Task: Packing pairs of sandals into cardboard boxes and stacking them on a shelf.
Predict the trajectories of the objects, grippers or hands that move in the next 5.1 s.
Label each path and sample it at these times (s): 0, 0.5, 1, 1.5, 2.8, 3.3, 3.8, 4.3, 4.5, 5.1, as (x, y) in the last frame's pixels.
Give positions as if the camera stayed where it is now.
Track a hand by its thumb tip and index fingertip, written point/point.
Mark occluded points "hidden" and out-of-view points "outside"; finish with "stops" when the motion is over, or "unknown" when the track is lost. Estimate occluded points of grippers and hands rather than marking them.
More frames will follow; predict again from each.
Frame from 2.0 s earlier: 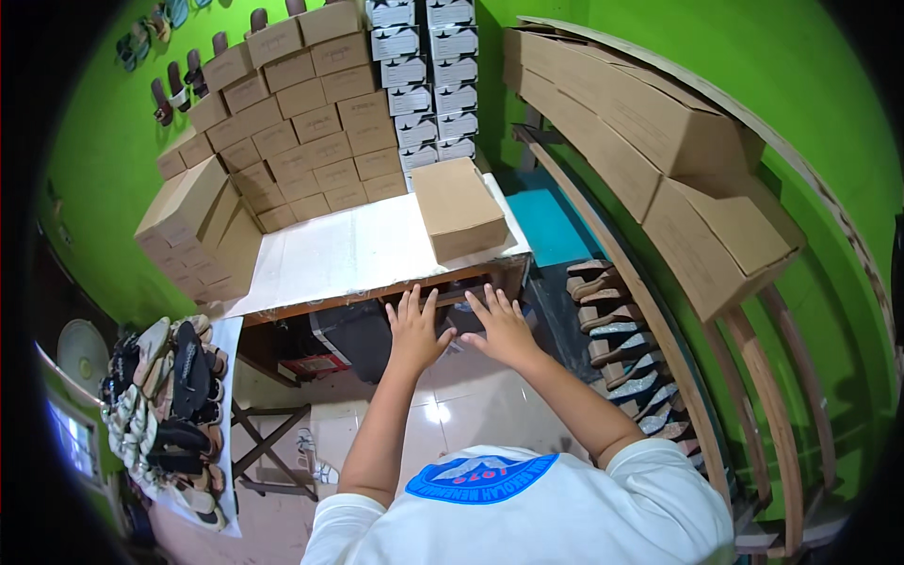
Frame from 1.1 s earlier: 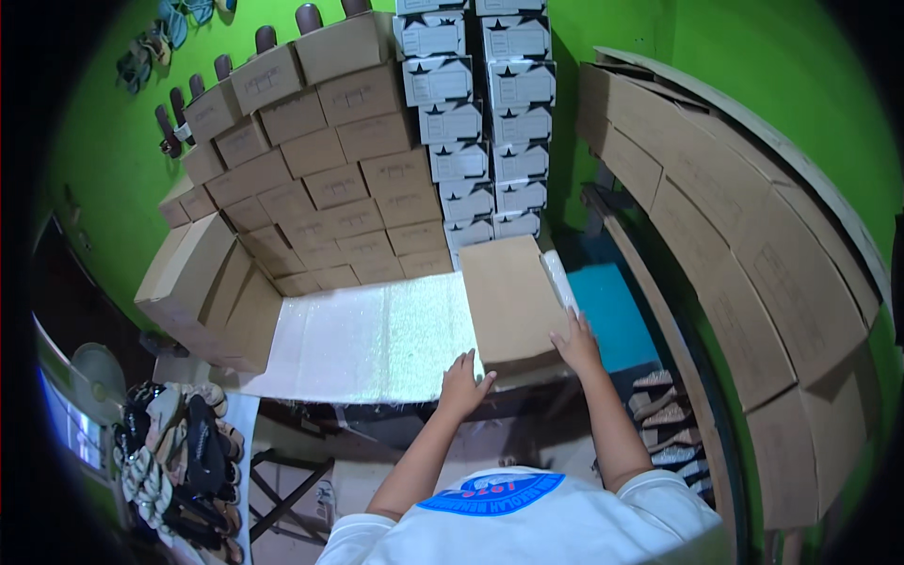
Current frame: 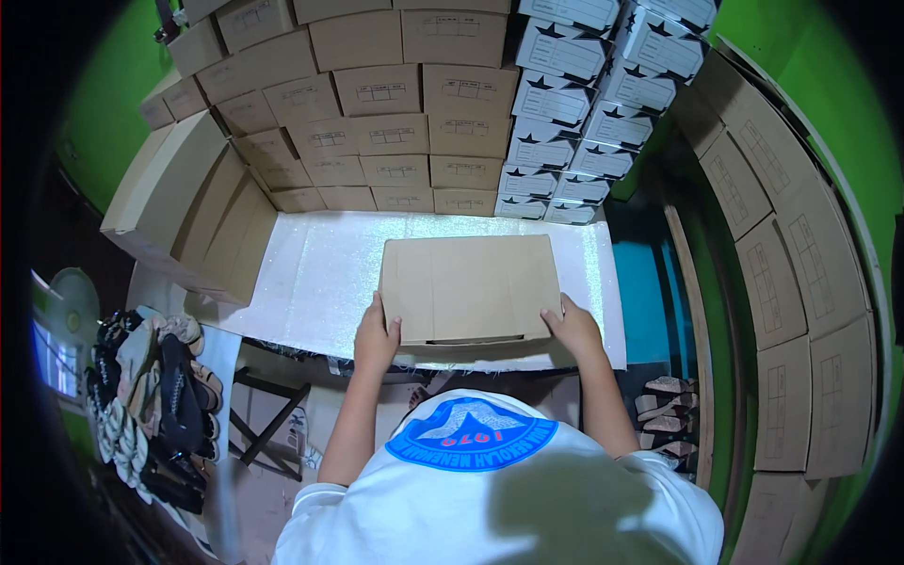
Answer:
brown cardboard shoebox: (469, 290) (466, 294) (470, 296) (468, 285) (465, 302) (460, 304) stops
left hand: (400, 321)/(373, 292) (397, 315)/(376, 293) (349, 268)/(376, 274) (414, 228)/(396, 207) (387, 305)/(371, 277) (369, 301)/(363, 270) (412, 322)/(409, 286) (382, 313)/(374, 274) (383, 313)/(379, 273) (395, 371)/(398, 346)
right hand: (545, 311)/(564, 297) (548, 320)/(560, 312) (586, 292)/(561, 298) (524, 256)/(542, 232) (551, 303)/(558, 284) (549, 301)/(556, 286) (538, 305)/(545, 276) (551, 311)/(548, 274) (551, 310)/(556, 272) (538, 369)/(536, 359)

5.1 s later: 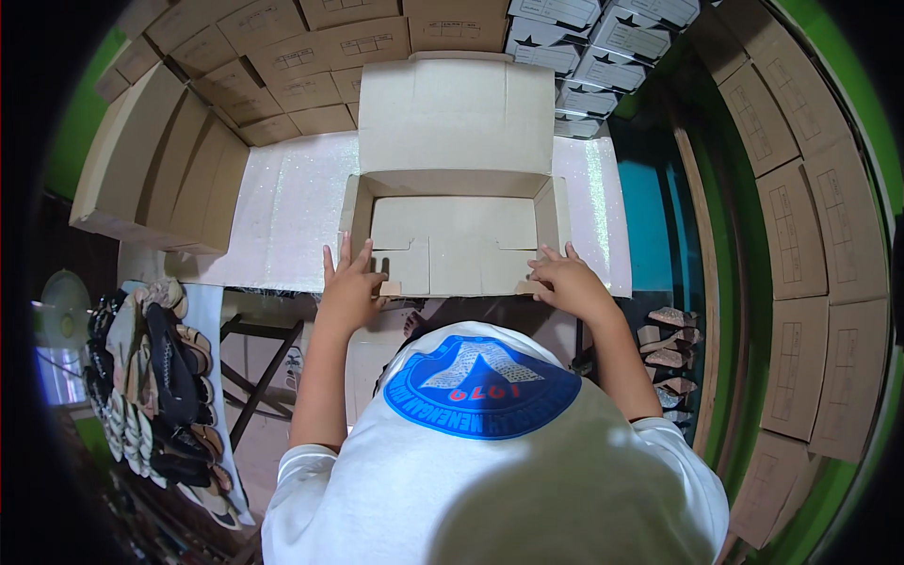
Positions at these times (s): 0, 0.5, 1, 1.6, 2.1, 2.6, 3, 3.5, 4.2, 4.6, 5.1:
left hand: (382, 305)/(384, 276) (394, 301)/(400, 281) (398, 288)/(388, 282) (391, 345)/(382, 311) (375, 410)/(371, 382) (364, 473)/(359, 451) (312, 494)/(303, 473) (191, 413)/(180, 389) (173, 363)/(166, 343) (177, 358)/(183, 346) (197, 387)/(187, 357)
right hand: (539, 297)/(536, 286) (522, 298)/(525, 291) (512, 289)/(522, 288) (463, 354)/(466, 330) (424, 419)/(421, 397) (396, 481)/(390, 463) (355, 497)/(346, 480) (213, 430)/(203, 411) (194, 392)/(190, 369) (187, 397)/(185, 372) (193, 404)/(186, 372)

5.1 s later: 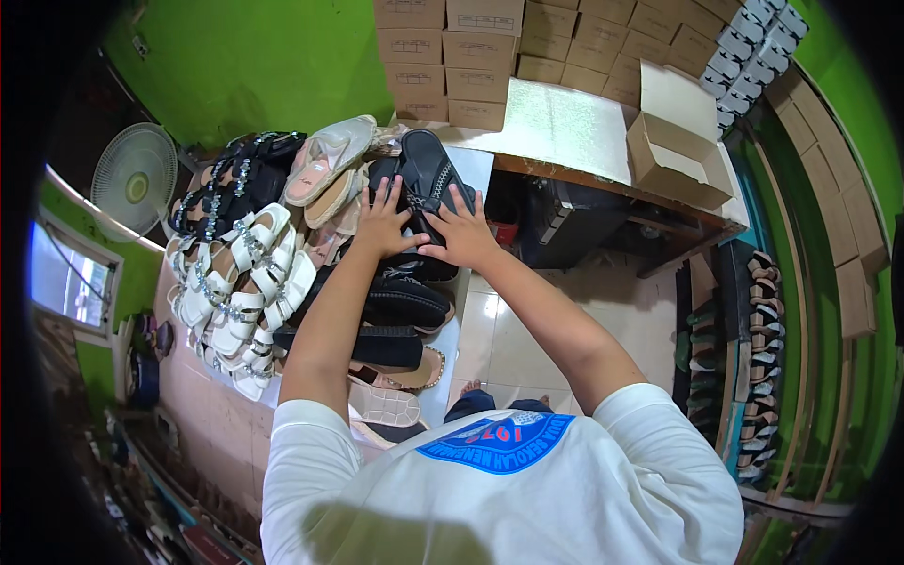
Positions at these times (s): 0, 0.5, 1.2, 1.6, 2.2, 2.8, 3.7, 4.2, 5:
pair of black flip-flop sandals: (421, 184) (456, 164) (685, 163) (700, 165) (685, 153) (679, 165) stops
left hand: (424, 242)/(408, 214) (452, 231)/(435, 191) (656, 201)/(650, 164) (678, 185)/(678, 155) (663, 156)/(681, 144) (655, 134)/(664, 126) (655, 170)/(637, 139) (660, 190)/(632, 145) (646, 178)/(632, 144)
right hand: (423, 254)/(428, 214) (457, 246)/(463, 198) (678, 208)/(689, 179) (702, 183)/(707, 171) (688, 138)/(694, 140) (652, 161)/(654, 165) (716, 186)/(711, 181) (716, 216)/(711, 188) (710, 203)/(707, 186)

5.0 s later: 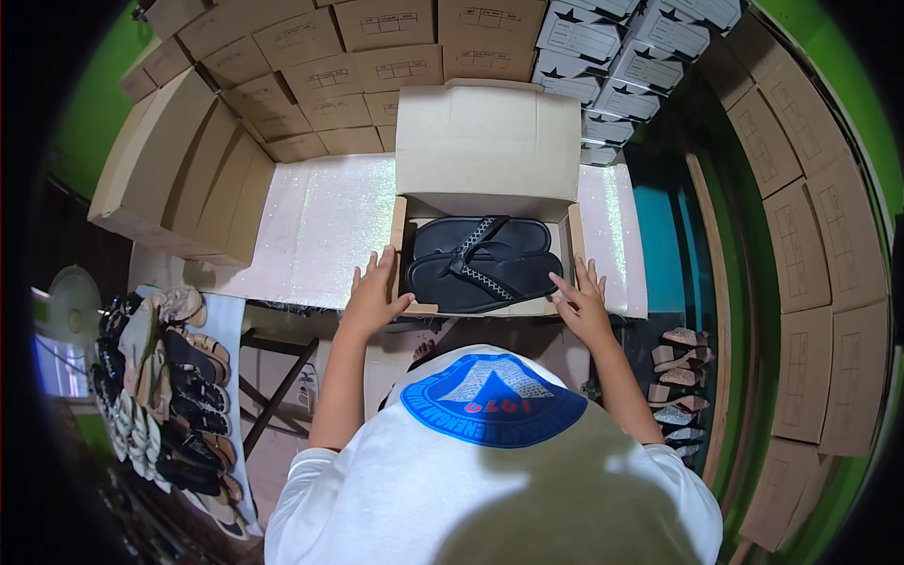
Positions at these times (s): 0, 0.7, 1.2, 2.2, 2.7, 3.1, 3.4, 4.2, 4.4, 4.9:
brown cardboard shoebox: (486, 250) (489, 243) (490, 236) (485, 251) (486, 253) (486, 254) (485, 254) (491, 244) (485, 233) (478, 217)
left hand: (410, 301)/(391, 248) (438, 285)/(412, 244) (437, 284)/(418, 252) (392, 277)/(374, 245) (447, 307)/(439, 271) (460, 322)/(463, 277) (421, 317)/(401, 263) (417, 258)/(393, 221) (415, 222)/(393, 198) (415, 190)/(392, 176)
right hand: (552, 304)/(550, 275) (524, 137)/(533, 103) (508, 105)/(512, 88) (508, 317)/(507, 289) (508, 309)/(504, 291) (483, 323)/(477, 291) (545, 319)/(557, 267) (564, 263)/(585, 234) (562, 239)/(586, 208) (557, 276)/(537, 201)

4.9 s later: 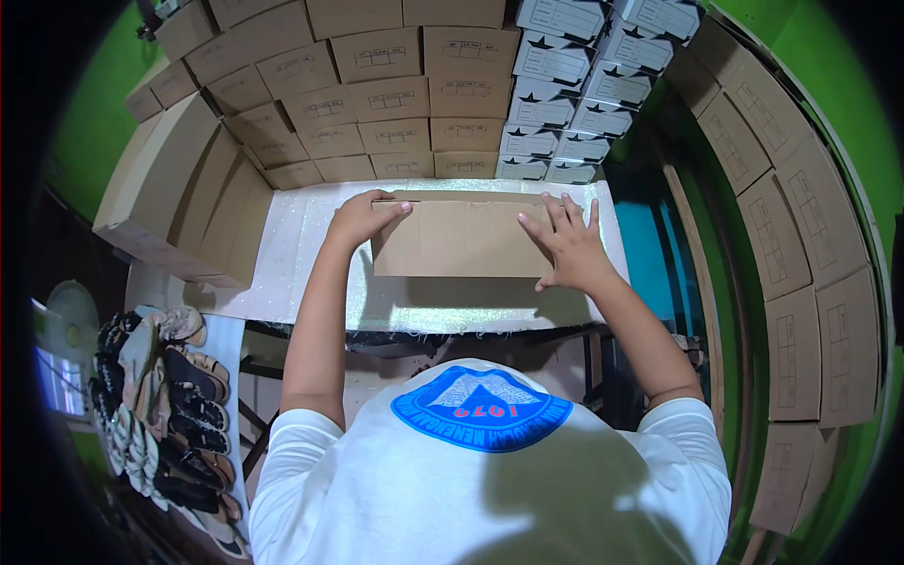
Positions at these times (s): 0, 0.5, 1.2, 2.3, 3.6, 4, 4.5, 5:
brown cardboard shoebox: (466, 234) (473, 234) (481, 260) (611, 454) (807, 514) (830, 477) (828, 466) (831, 447)
left hand: (407, 211)/(385, 200) (402, 288)/(416, 203) (397, 319)/(424, 262) (440, 487)/(490, 540) unknown
right hand: (543, 288)/(520, 217) (553, 269)/(523, 211) (557, 303)/(534, 265) (669, 501)/(668, 520) unknown

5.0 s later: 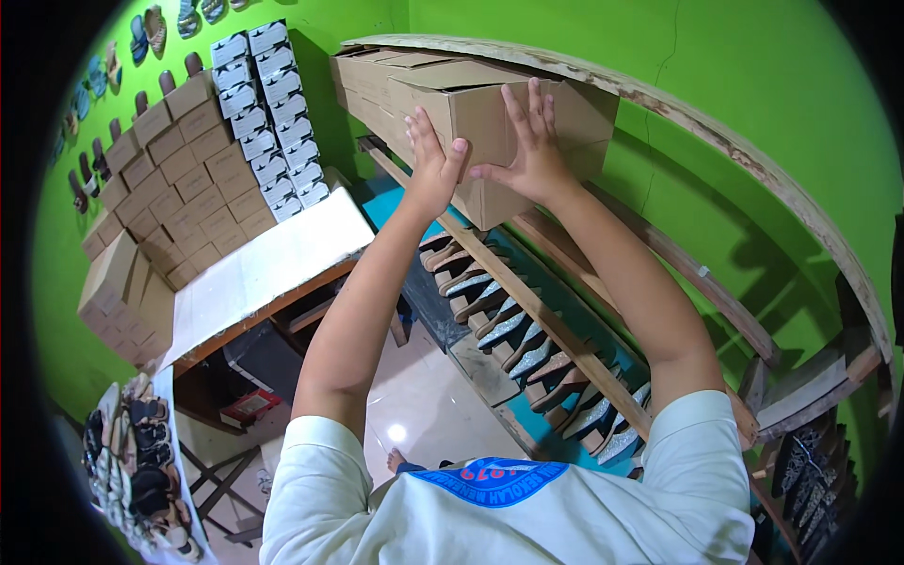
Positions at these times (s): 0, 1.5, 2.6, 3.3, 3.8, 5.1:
brown cardboard shoebox: (487, 121) (497, 111) (505, 111) (576, 125) stops
left hand: (469, 141)/(414, 109) (514, 153)/(447, 107) (507, 167)/(450, 142) (333, 370)/(331, 364) (266, 380)/(260, 374) (242, 302)/(236, 294)

